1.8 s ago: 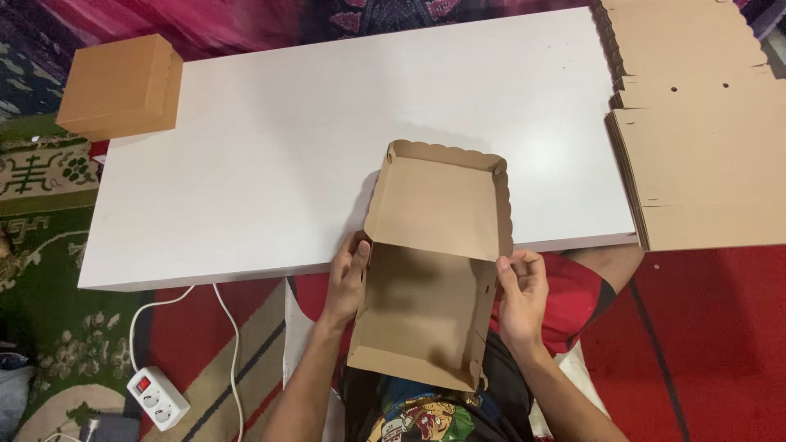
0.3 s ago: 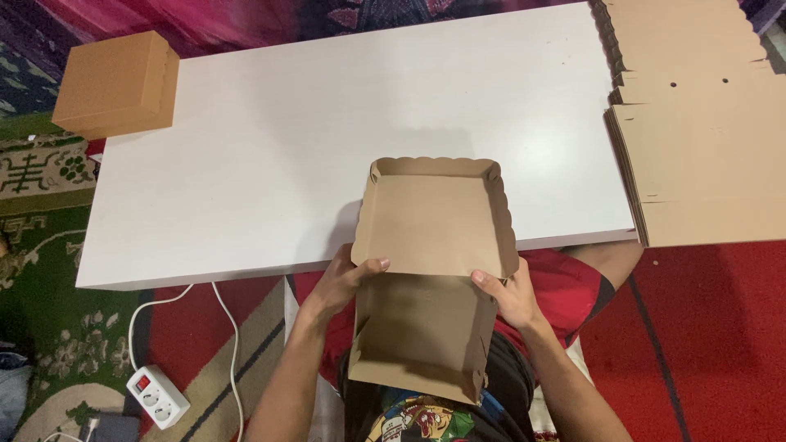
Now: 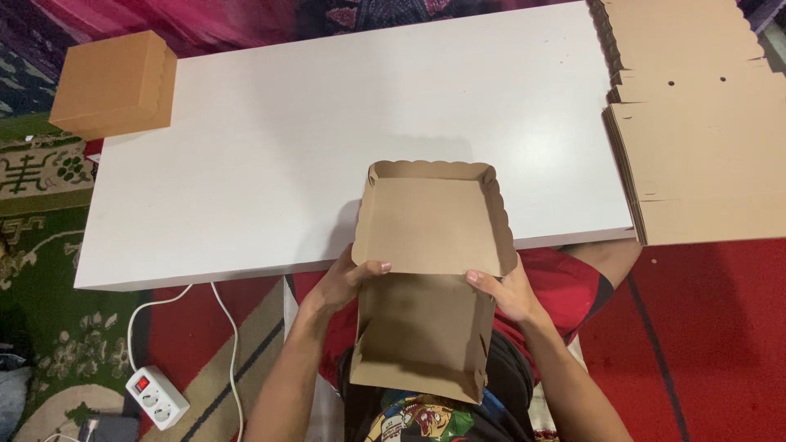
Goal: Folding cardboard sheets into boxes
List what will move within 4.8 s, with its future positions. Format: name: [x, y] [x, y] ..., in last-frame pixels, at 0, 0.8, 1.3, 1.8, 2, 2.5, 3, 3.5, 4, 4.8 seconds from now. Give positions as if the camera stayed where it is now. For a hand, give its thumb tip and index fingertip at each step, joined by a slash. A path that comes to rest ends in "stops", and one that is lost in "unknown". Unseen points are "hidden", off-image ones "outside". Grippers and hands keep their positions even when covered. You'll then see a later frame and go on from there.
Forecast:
open cardboard box with scalloped lid: [430, 279] [434, 266] [456, 196] [431, 197] [427, 193] [422, 195] [419, 192] stops
left hand: [399, 263]/[402, 249] [386, 273]/[365, 250] [464, 298]/[450, 260] [437, 244]/[453, 229] [439, 238]/[451, 232] [435, 238]/[432, 243] [428, 236]/[430, 238] [421, 232]/[424, 235] [420, 230]/[423, 232] [420, 237]/[423, 238]
right hand: [472, 271]/[466, 251] [490, 260]/[479, 259] [494, 224]/[487, 215] [444, 238]/[442, 235] [441, 249]/[449, 232] [428, 249]/[437, 238] [427, 253]/[438, 238] [430, 251]/[440, 239] [428, 247]/[441, 240] [423, 246]/[442, 241]

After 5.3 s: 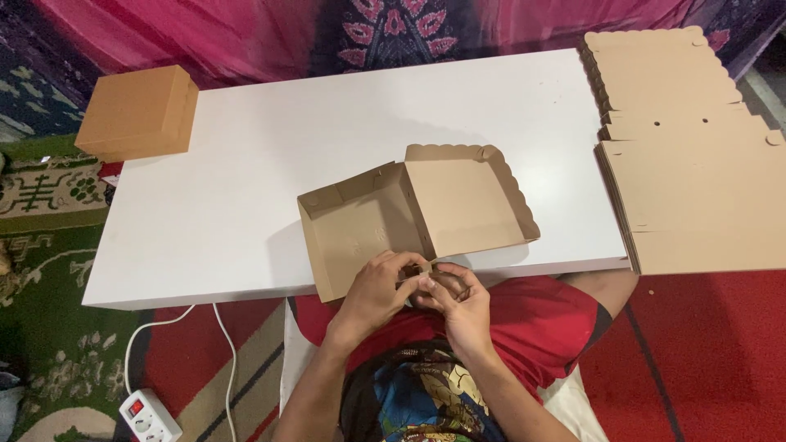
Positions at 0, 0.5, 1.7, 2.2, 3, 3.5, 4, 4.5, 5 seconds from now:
left hand: [421, 279]/[424, 264] [406, 287]/[412, 284] [426, 284]/[416, 275] [425, 284]/[415, 278] [425, 284]/[416, 278] [426, 281]/[416, 279] [415, 279]/[411, 280] [416, 278]/[407, 287] [406, 278]/[403, 288]
right hand: [425, 282]/[436, 267] [427, 246]/[422, 245] [420, 262]/[425, 264] [420, 263]/[425, 263] [421, 263]/[428, 265] [419, 260]/[424, 263] [417, 258]/[433, 265] [422, 259]/[430, 260] [424, 263]/[420, 260]

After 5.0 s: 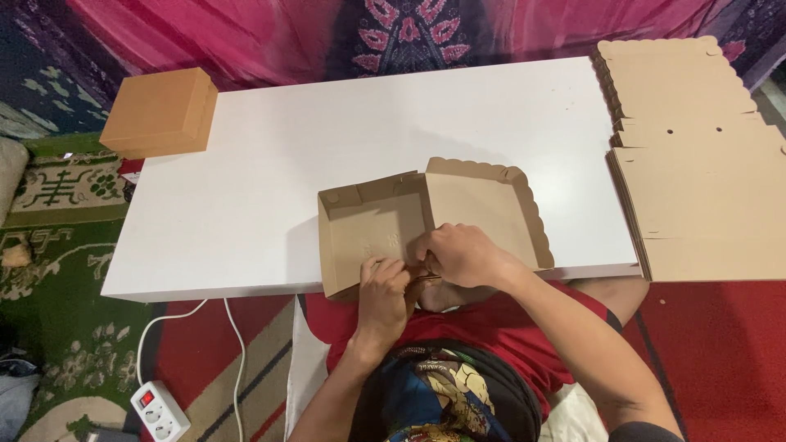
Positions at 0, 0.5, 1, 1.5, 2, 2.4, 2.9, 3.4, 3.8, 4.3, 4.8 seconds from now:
open cardboard box with scalloped lid: [434, 225] [436, 226] [441, 231] [452, 239] [455, 236] [446, 224] [427, 214] [420, 213] stops
left hand: [412, 282]/[408, 291] [411, 282]/[416, 286] [356, 235]/[337, 212] [393, 221]/[393, 196] [403, 205]/[414, 195] [390, 212]/[397, 204] [375, 235]/[384, 230] [396, 261]/[404, 249] [389, 270]/[394, 264] [409, 261]/[408, 267] [412, 263]/[405, 265]
right hand: [430, 266]/[426, 263] [440, 286]/[436, 276] [489, 276]/[480, 270] [524, 250]/[515, 261] [396, 339]/[386, 316] [444, 323]/[428, 303] [504, 280]/[493, 268] [537, 242]/[524, 207] [448, 273]/[448, 256] [424, 254]/[418, 251] [434, 256]/[422, 253]

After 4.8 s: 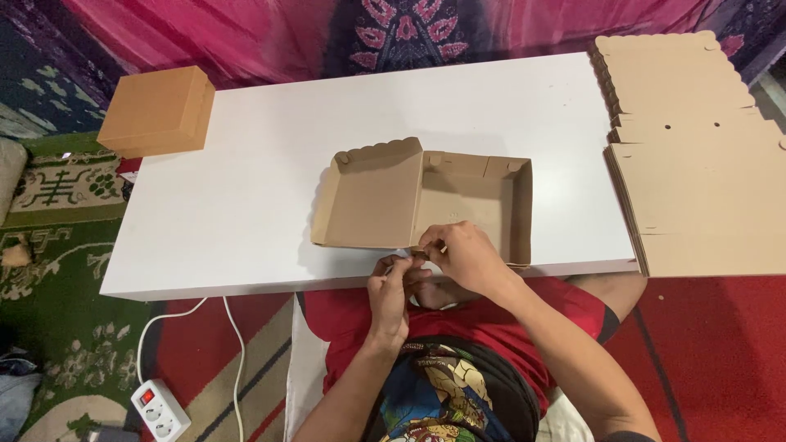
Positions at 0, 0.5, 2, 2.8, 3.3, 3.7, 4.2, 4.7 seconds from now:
left hand: [413, 258]/[406, 260] [415, 262]/[401, 263] [421, 259]/[404, 258] [420, 261]/[405, 254] [424, 260]/[419, 253] [421, 256]/[403, 257] [422, 254]/[403, 250] [431, 252]/[419, 236]

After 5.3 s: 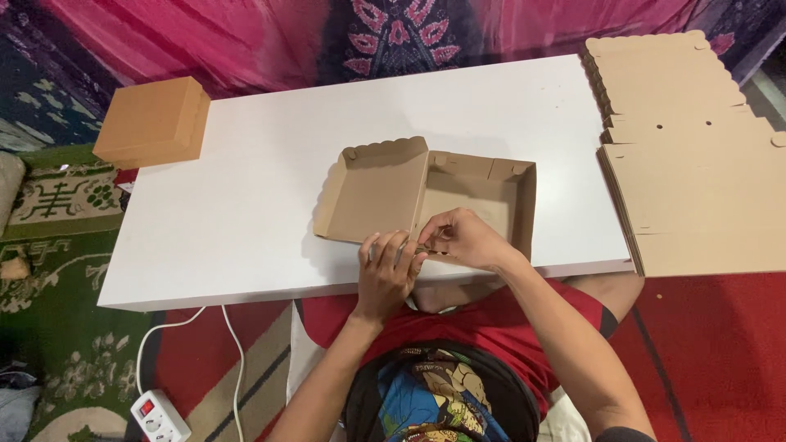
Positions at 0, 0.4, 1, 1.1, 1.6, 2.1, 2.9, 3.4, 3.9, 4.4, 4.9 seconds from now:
open cardboard box with scalloped lid: [425, 203] [426, 203] [424, 205] [423, 205] [426, 203] [427, 205] [434, 205] [450, 202] stops
left hand: [427, 255]/[414, 244] [426, 253]/[413, 245] [424, 252]/[411, 248] [427, 255]/[412, 248] [425, 252]/[413, 246] [426, 257]/[413, 249] [433, 256]/[424, 252] [452, 257]/[447, 253] stops
right hand: [427, 248]/[421, 247] [426, 247]/[420, 247] [431, 244]/[423, 242] [432, 245]/[425, 242] [435, 245]/[428, 242] [434, 244]/[430, 232] [467, 244]/[459, 234] [652, 311]/[702, 294] [693, 309]/[697, 304] [644, 297]/[662, 305] [578, 302]/[579, 307]

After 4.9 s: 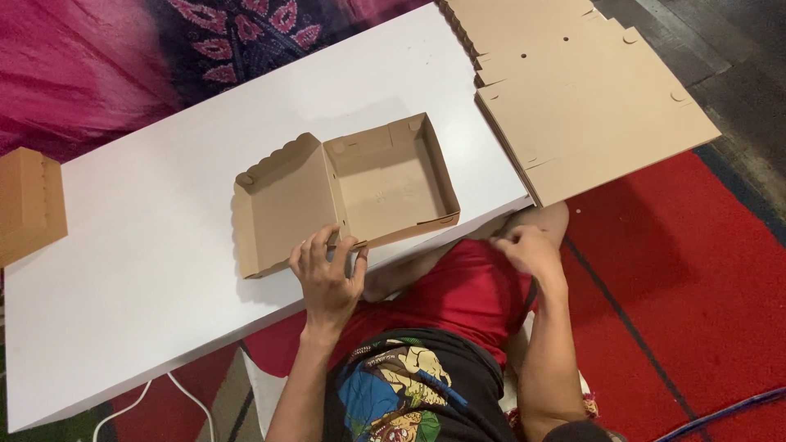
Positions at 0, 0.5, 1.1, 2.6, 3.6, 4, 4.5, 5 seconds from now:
open cardboard box with scalloped lid: [344, 193] [344, 193] [344, 193] [344, 193] [331, 219] [329, 212] [345, 204] [343, 202]
left hand: [364, 250]/[353, 245] [364, 256]/[353, 242] [362, 254]/[351, 241] [309, 265]/[335, 270] [255, 229]/[264, 228] [241, 208]/[262, 208] [251, 184]/[269, 182] [252, 177]/[270, 174]
right hand: [497, 246]/[502, 250] [480, 239]/[509, 223] [491, 255]/[505, 254] [396, 294]/[399, 280] [302, 364]/[297, 343] [343, 259]/[338, 238] [375, 119]/[376, 124] [344, 116]/[345, 130]

